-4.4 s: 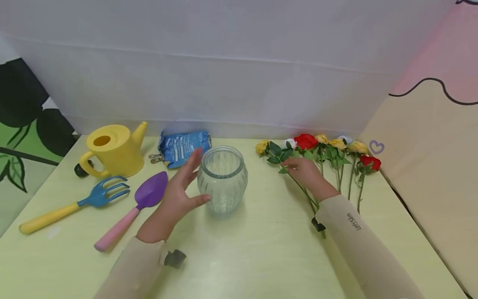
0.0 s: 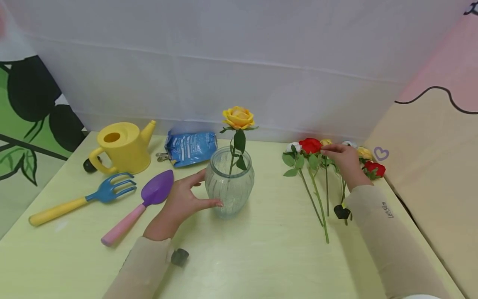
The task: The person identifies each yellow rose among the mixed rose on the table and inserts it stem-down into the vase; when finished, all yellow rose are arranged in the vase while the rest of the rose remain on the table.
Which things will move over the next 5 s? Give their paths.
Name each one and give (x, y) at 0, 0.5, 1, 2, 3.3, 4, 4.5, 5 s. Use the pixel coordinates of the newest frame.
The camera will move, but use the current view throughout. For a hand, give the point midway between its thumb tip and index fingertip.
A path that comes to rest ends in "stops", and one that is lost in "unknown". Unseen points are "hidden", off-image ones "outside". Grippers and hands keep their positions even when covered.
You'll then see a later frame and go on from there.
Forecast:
yellow rose: (326, 164) (326, 164) (326, 164) (331, 128) (267, 136) (236, 145) stops
right hand: (314, 149) (320, 165) (317, 166) (318, 127) (249, 153) (229, 150) (233, 153) (291, 146)

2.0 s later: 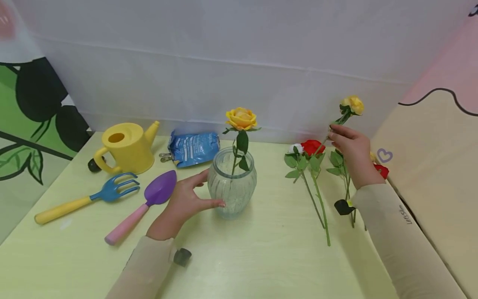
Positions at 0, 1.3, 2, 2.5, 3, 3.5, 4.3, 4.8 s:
yellow rose: (333, 130) (270, 138) (240, 146) (247, 149) (240, 150) stops
right hand: (321, 129) (252, 154) (231, 151) (235, 154) (294, 147) (339, 162) (333, 174) (329, 161)

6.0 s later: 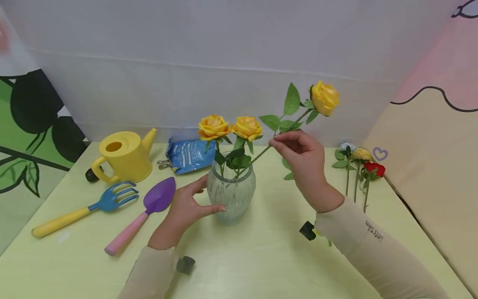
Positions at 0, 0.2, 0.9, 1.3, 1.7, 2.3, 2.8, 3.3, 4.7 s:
yellow rose: (288, 129) (273, 139) (250, 152) (245, 156) stops
yellow rose: (358, 174) (358, 174) (358, 174) (358, 174) (358, 174) (358, 174) (358, 174) (357, 179) (326, 112)
right hand: (266, 141) (250, 157) (242, 156) (242, 160) (287, 147) (355, 163) (348, 179) (346, 177) (304, 117)

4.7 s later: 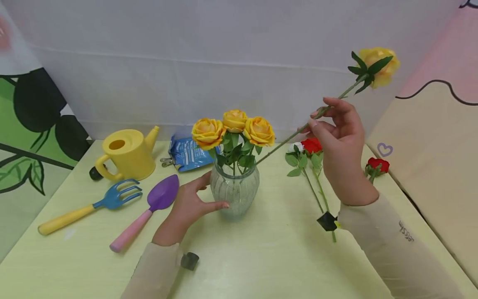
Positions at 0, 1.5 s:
yellow rose: (331, 106) (256, 155)
right hand: (309, 112) (243, 162)

